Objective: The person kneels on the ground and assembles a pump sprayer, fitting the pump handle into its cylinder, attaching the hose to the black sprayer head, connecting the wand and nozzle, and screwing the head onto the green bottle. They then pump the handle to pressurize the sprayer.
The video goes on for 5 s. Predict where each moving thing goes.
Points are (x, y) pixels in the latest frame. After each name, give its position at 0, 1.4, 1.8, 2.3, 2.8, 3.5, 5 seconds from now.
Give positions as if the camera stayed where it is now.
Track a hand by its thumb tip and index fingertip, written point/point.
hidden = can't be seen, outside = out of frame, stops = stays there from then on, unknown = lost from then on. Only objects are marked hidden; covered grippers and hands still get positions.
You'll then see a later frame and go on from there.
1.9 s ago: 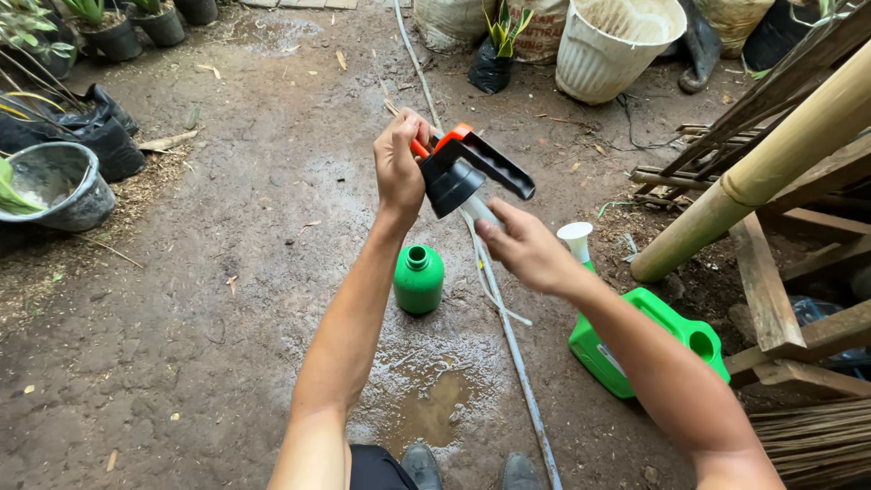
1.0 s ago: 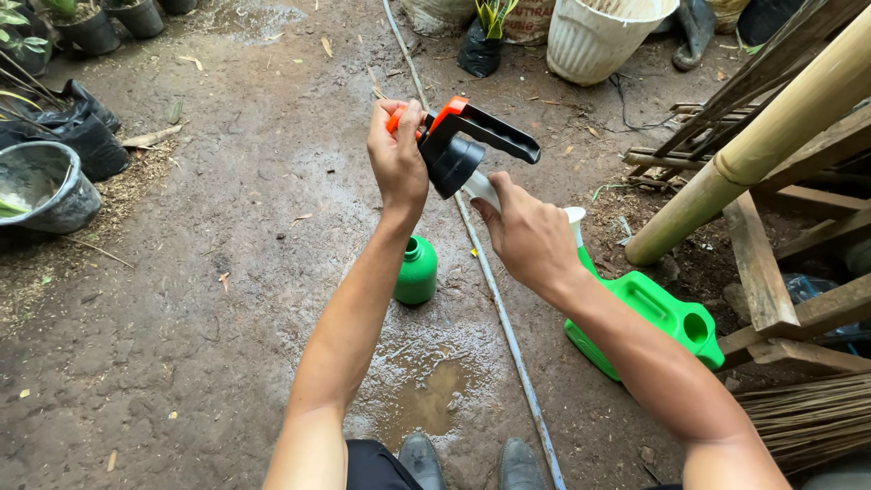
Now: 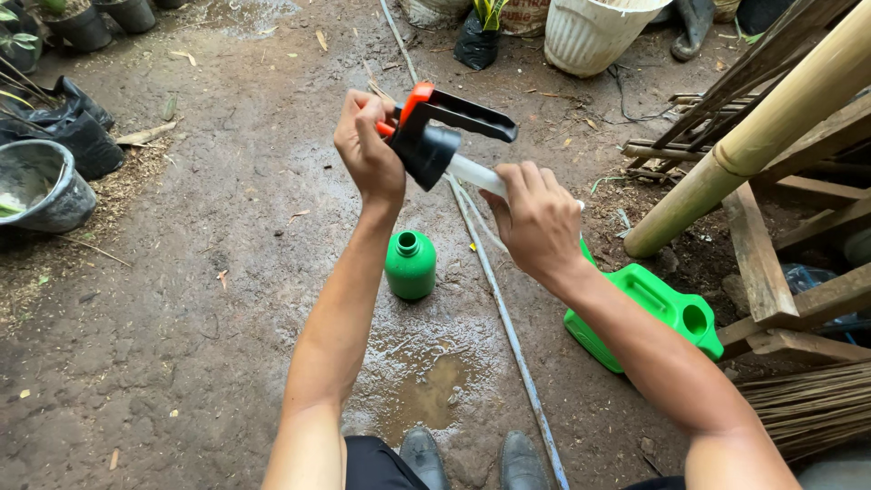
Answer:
black and orange pump sprayer head with tube: (425, 151) (477, 160) (492, 159) (490, 150) (489, 166) (505, 160) (531, 71)
left hand: (375, 103)/(394, 120) (470, 176)/(455, 96) (505, 185)/(484, 107) (505, 169)/(476, 102) (510, 188)/(490, 129) (516, 191)/(518, 139) (536, 114)/(524, 45)
right hand: (480, 202)/(502, 185) (500, 198)/(492, 174) (501, 188)/(514, 170) (498, 193)/(518, 168) (482, 183)/(513, 127) (501, 167)/(523, 130) (533, 82)/outside

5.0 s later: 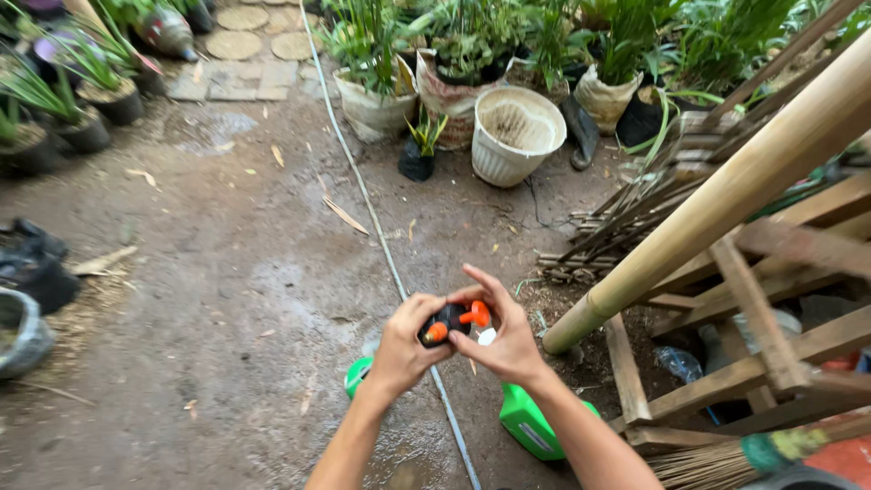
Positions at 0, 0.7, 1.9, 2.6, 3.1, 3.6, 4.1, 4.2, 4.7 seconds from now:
black and orange pump sprayer head with tube: (450, 324) (669, 358) hidden hidden hidden hidden hidden hidden hidden
left hand: (456, 345)/(445, 301) (734, 464)/(649, 269) unknown
right hand: (451, 338)/(466, 264) (785, 453)/(682, 171) outside/(773, 157) outside outside unknown

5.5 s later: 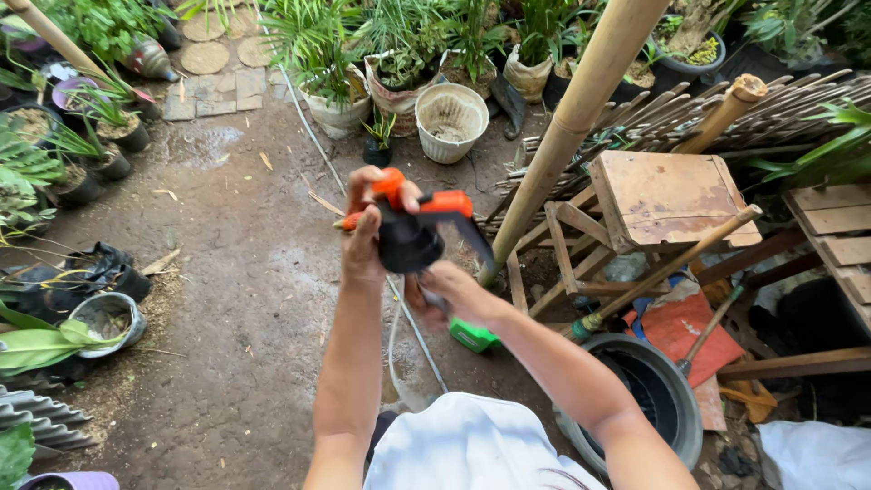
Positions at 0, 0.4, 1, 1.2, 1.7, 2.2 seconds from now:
black and orange pump sprayer head with tube: (406, 238) (420, 253) (411, 290) (409, 246) (394, 251) (330, 235)
left hand: (376, 215)/(386, 177) (392, 222)/(393, 195) (377, 249)/(396, 223) (388, 209)/(397, 185) (369, 215)/(378, 189) (294, 205)/(294, 187)
right hand: (419, 279)/(423, 300) (411, 306)/(418, 319) (404, 355)/(427, 355) (404, 311)/(414, 317) (385, 316)/(401, 323) (360, 306)/(363, 302)

